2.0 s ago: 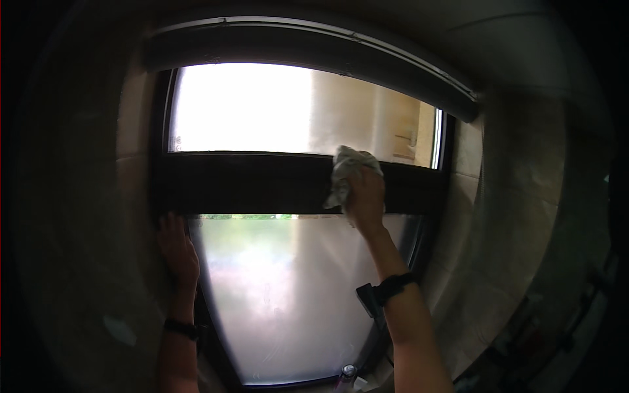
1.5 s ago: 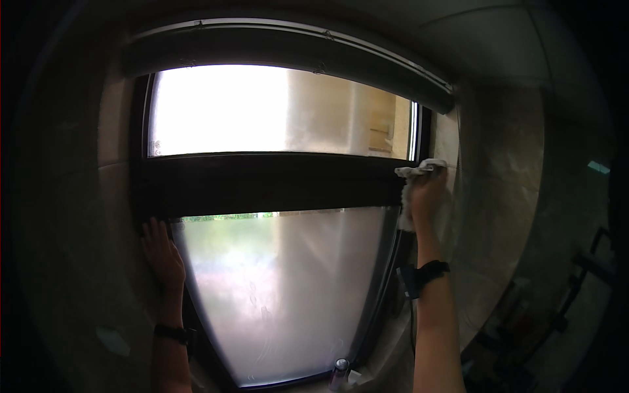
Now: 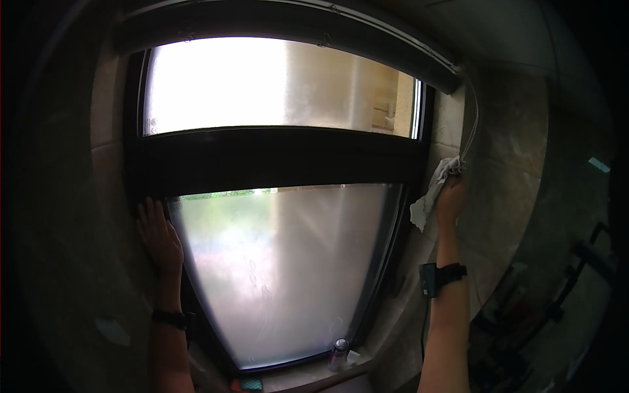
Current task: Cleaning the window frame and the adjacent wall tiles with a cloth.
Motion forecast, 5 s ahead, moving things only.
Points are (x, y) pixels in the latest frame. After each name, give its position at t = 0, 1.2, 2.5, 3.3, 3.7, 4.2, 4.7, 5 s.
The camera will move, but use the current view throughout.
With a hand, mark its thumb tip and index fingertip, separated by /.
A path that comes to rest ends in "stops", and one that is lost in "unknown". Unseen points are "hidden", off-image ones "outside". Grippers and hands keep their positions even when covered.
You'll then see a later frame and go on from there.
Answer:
white cleaning cloth: (435, 189) (439, 200) (326, 89) (266, 80) (164, 34) (256, 30) (325, 35) (390, 63)
right hand: (453, 172)/(456, 175) (456, 186)/(473, 174) (326, 52)/(333, 15) (284, 65)/(281, 41) outside (254, 2)/outside (335, 21)/(331, 6) (410, 50)/(412, 38)

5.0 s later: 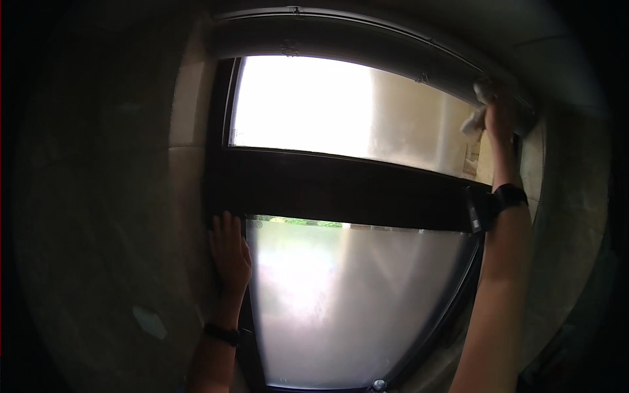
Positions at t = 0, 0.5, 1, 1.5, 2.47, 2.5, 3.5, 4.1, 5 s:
white cleaning cloth: (480, 106) (489, 161) (465, 177) (375, 169) (326, 218) (320, 225) (245, 192) (250, 333) (174, 278)
left hand: (247, 239)/(240, 218) (242, 239)/(236, 217) (241, 239)/(233, 217) (243, 239)/(235, 217) (250, 241)/(244, 218) (250, 240)/(244, 218) (252, 220)/(242, 193) (254, 338)/(243, 323) (202, 294)/(173, 278)
right hand: (497, 93)/(498, 80) (499, 153)/(494, 146) (472, 173)/(476, 164) (382, 169)/(380, 155) (343, 213)/(342, 198) (337, 221)/(334, 206) (339, 185)/(339, 159) (334, 185)/(338, 158) (335, 189)/(340, 162)

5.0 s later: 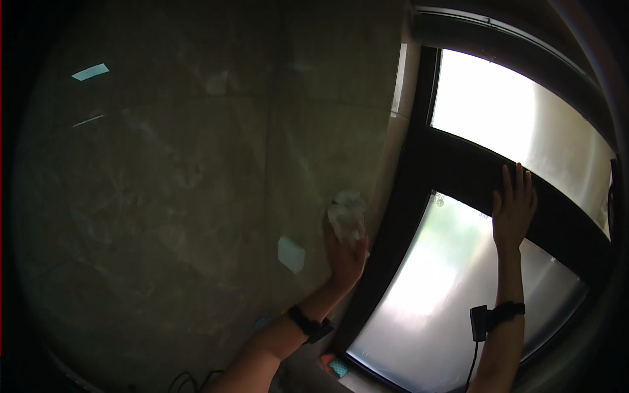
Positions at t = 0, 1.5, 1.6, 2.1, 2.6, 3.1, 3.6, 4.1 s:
white cleaning cloth: (347, 214) (361, 177) (376, 141) (317, 61) (293, 164) (318, 146) (274, 211) (298, 238)
left hand: (365, 236)/(346, 214) (369, 194)/(358, 171) (383, 159)/(373, 136) (317, 79)/(312, 66) (311, 180)/(287, 169) (329, 164)/(314, 150) (287, 215)/(277, 213) (314, 251)/(304, 242)

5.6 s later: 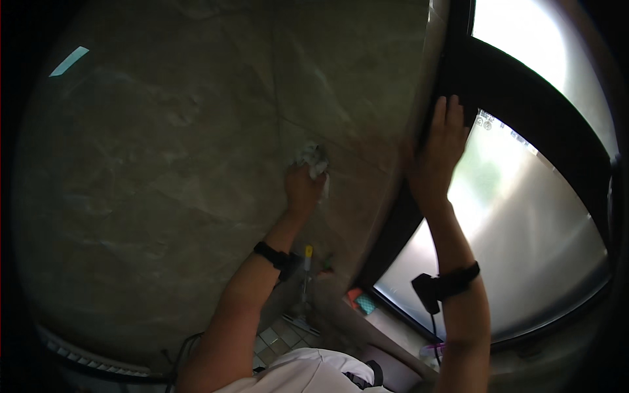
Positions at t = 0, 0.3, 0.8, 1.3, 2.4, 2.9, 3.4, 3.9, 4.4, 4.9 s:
white cleaning cloth: (313, 161) (325, 164) (323, 168) (331, 177) (296, 20) (293, 92) outside (292, 29) outside outside
left hand: (323, 176)/(311, 168) (324, 182)/(317, 176) (325, 185)/(319, 176) (332, 192)/(327, 181) (316, 38)/(295, 30) (309, 94)/(293, 88) outside (315, 38)/(291, 24) outside outside
right hand: (405, 134)/(443, 99) (389, 127)/(431, 108) (390, 128)/(429, 110) (390, 131)/(427, 112) (387, 133)/(423, 111) (393, 133)/(425, 113) (394, 133)/(425, 113) (391, 134)/(422, 115) stops

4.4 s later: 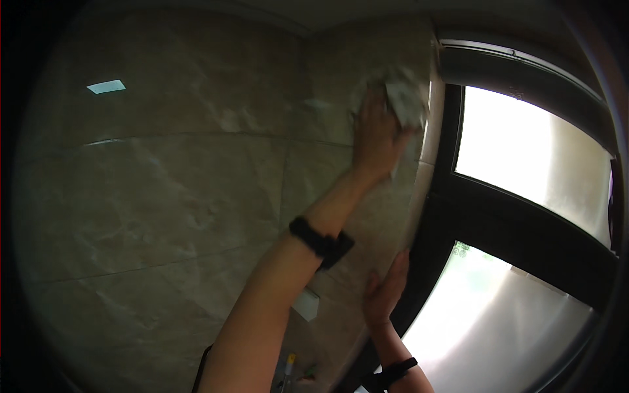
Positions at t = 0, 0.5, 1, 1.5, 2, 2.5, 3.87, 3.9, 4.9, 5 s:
white cleaning cloth: (398, 101) (304, 112) (394, 163) (364, 45) (308, 99) (362, 229) (301, 75) (300, 79) (399, 116) (401, 143)
left hand: (409, 131)/(400, 100) (322, 117)/(305, 103) (400, 194)/(399, 159) (379, 59)/(356, 43) (323, 109)/(315, 92) (362, 250)/(358, 218) (312, 92)/(303, 76) (313, 98)/(304, 83) (407, 150)/(405, 120) (405, 172)/(405, 144)

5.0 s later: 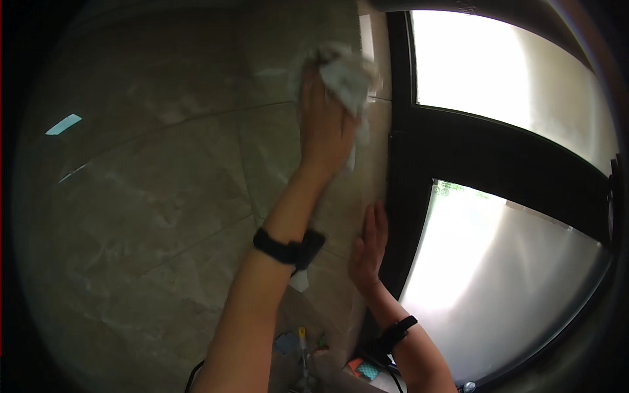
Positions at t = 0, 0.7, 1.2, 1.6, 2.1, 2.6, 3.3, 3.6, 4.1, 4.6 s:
white cleaning cloth: (343, 82) (314, 138) (330, 148) (278, 198) (294, 229) (231, 201) (200, 248) (264, 246) (311, 311) (261, 228)
left hand: (356, 112)/(348, 82) (332, 161)/(319, 136) (346, 173)/(336, 146) (289, 203)/(273, 191) (311, 241)/(291, 230) (240, 226)/(240, 211) (207, 266)/(207, 257) (264, 258)/(266, 245) (307, 307)/(310, 290) (264, 233)/(254, 218)

